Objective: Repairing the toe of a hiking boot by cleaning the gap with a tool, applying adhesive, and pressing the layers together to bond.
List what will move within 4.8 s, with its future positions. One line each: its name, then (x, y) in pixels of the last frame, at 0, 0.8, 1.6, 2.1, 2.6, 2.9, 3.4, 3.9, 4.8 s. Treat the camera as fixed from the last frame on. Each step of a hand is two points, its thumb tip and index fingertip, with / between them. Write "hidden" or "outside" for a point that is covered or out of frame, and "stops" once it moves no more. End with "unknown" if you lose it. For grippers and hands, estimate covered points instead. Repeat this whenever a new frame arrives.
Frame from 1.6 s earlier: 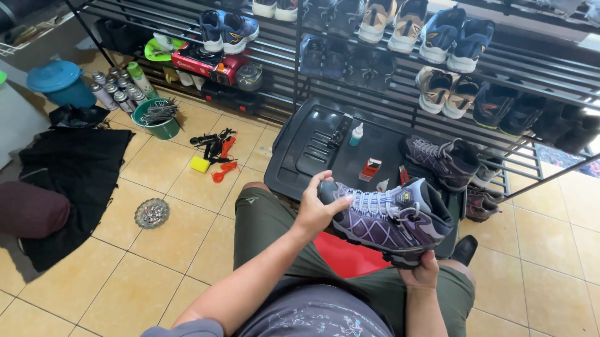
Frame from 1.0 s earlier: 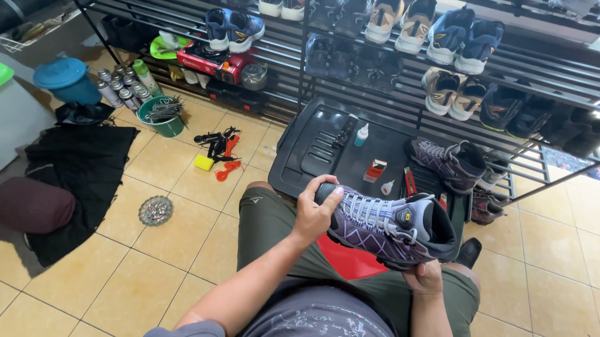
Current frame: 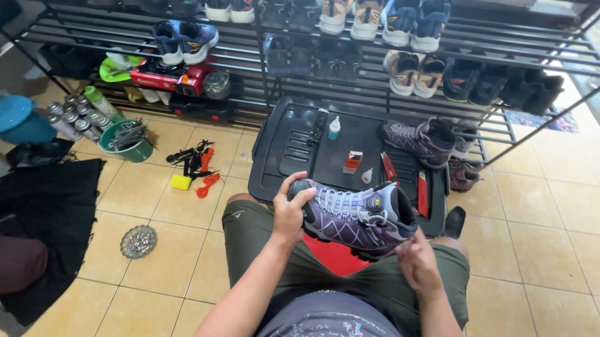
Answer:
purple and grey hiking boot: (356, 220) (373, 234) (359, 234) (365, 208) (351, 214) (360, 211) (349, 213) (346, 207) (341, 209)
left hand: (313, 189)/(306, 175) (347, 195)/(344, 182) (318, 200)/(320, 192) (314, 203)/(301, 169) (338, 199)/(331, 186) (338, 208)/(331, 177) (338, 223)/(340, 205) (339, 226)/(335, 193) (335, 217)/(333, 194)
right hand: (417, 246)/(402, 215) (410, 220)/(405, 223) (383, 269)/(385, 234) (391, 246)/(392, 221) (381, 231)/(414, 191) (390, 221)/(413, 201) (394, 232)/(392, 218) (398, 231)/(419, 202) (371, 226)/(387, 208)

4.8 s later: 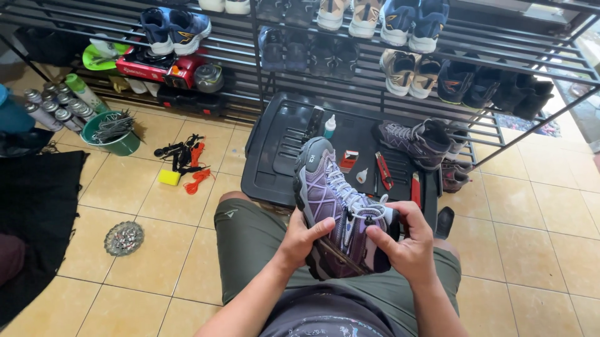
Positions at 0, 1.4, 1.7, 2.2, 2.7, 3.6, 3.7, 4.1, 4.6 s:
purple and grey hiking boot: (339, 211) (344, 209) (365, 212) (348, 230) (347, 240) (338, 243) (334, 240) (340, 238) (348, 243)
left hand: (334, 218)/(331, 194) (327, 218)/(336, 200) (331, 198)/(315, 167) (329, 171)/(319, 152) (335, 186)/(335, 165) (304, 194)/(303, 194) (290, 195)/(299, 196) (286, 212)/(297, 206) (289, 213)/(296, 209)
right hand: (371, 229)/(387, 210) (405, 260)/(400, 216) (367, 269)/(383, 231) (362, 326)/(393, 286) unknown

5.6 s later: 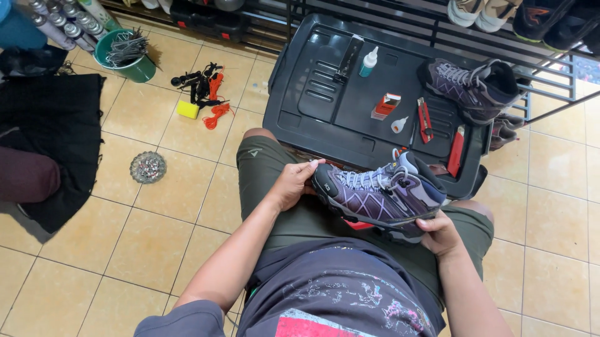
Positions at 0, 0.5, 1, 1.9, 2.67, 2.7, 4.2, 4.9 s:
purple and grey hiking boot: (379, 198) (380, 192) (381, 190) (381, 190) (380, 190) (380, 190) (367, 200) (366, 201)
left hand: (318, 162)/(326, 159) (318, 162)/(327, 173) (319, 162)/(326, 176) (319, 163)/(327, 177) (319, 162)/(327, 177) (319, 162)/(327, 177) (330, 165)/(319, 157) (328, 161)/(319, 157)
right hand: (414, 220)/(406, 193) (417, 198)/(408, 192) (419, 197)/(412, 194) (422, 195)/(408, 193) (424, 195)/(407, 195) (423, 195)/(407, 195) (381, 237)/(389, 209) (376, 238)/(388, 205)

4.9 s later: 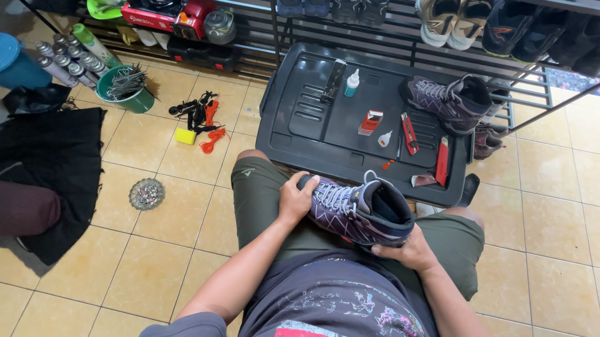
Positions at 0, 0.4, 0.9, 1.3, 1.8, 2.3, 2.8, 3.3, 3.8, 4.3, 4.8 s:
purple and grey hiking boot: (356, 213) (353, 211) (354, 211) (355, 211) (358, 210) (358, 209) (337, 188) (353, 196) (353, 199) (351, 196) (358, 202)
left hand: (317, 177)/(309, 173) (314, 175)/(309, 174) (315, 175)/(311, 176) (315, 174)/(311, 178) (316, 176)/(312, 181) (317, 177)/(313, 182) (321, 131)/(310, 127) (355, 139)/(346, 130) (356, 139)/(348, 130) (352, 139)/(342, 131) (366, 144)/(358, 134)
right hand: (368, 249)/(377, 216) (371, 248)/(378, 217) (373, 247)/(381, 215) (376, 246)/(381, 218) (375, 240)/(381, 215) (378, 229)/(383, 207) (393, 211)/(397, 196) (397, 198)/(393, 205) (399, 205)/(398, 211) (404, 211)/(408, 205) (401, 210)/(393, 203)

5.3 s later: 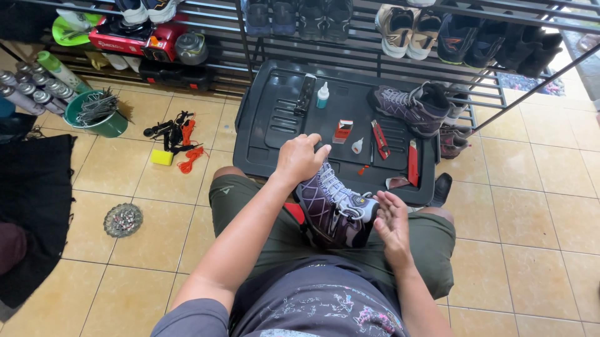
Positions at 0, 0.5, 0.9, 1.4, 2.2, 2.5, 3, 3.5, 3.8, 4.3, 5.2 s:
left hand: (328, 148)/(319, 141) (330, 150)/(321, 141) (331, 149)/(322, 140) (320, 147)/(312, 142) (313, 146)/(303, 142) (313, 147)/(303, 142) (322, 148)/(312, 142) (330, 149)/(321, 144) (332, 149)/(322, 144) (322, 148)/(312, 144) (320, 148)/(308, 147)
right hand: (376, 220)/(388, 194) (355, 227)/(386, 191) (358, 222)/(379, 197) (352, 233)/(374, 192) (355, 227)/(371, 194) (353, 225)/(369, 193) (369, 204)/(360, 208) (379, 204)/(378, 206) (380, 202)/(383, 206) (392, 202)/(380, 204) (346, 221)/(351, 224)

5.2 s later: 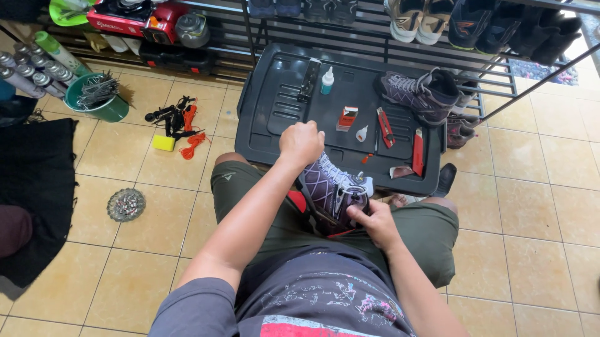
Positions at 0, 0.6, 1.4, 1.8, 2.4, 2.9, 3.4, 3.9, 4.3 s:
purple and grey hiking boot: (329, 192) (339, 195) (340, 191) (335, 191) (310, 190) (353, 179) (350, 182) (351, 180) (344, 186)
left hand: (322, 134)/(310, 133) (338, 135)/(328, 130) (337, 144)/(334, 129) (327, 142)/(327, 130) (274, 160)/(267, 156) (289, 148)/(301, 158) (288, 160)/(296, 158) (292, 162)/(296, 159) (303, 166)/(297, 174)
right hand: (347, 209)/(352, 212) (349, 222)/(352, 210) (352, 219)/(353, 206) (349, 214)/(349, 206) (333, 215)/(340, 194) (406, 182)/(375, 187) (404, 179)/(373, 185) (402, 180)/(373, 186) (387, 185)/(366, 190)

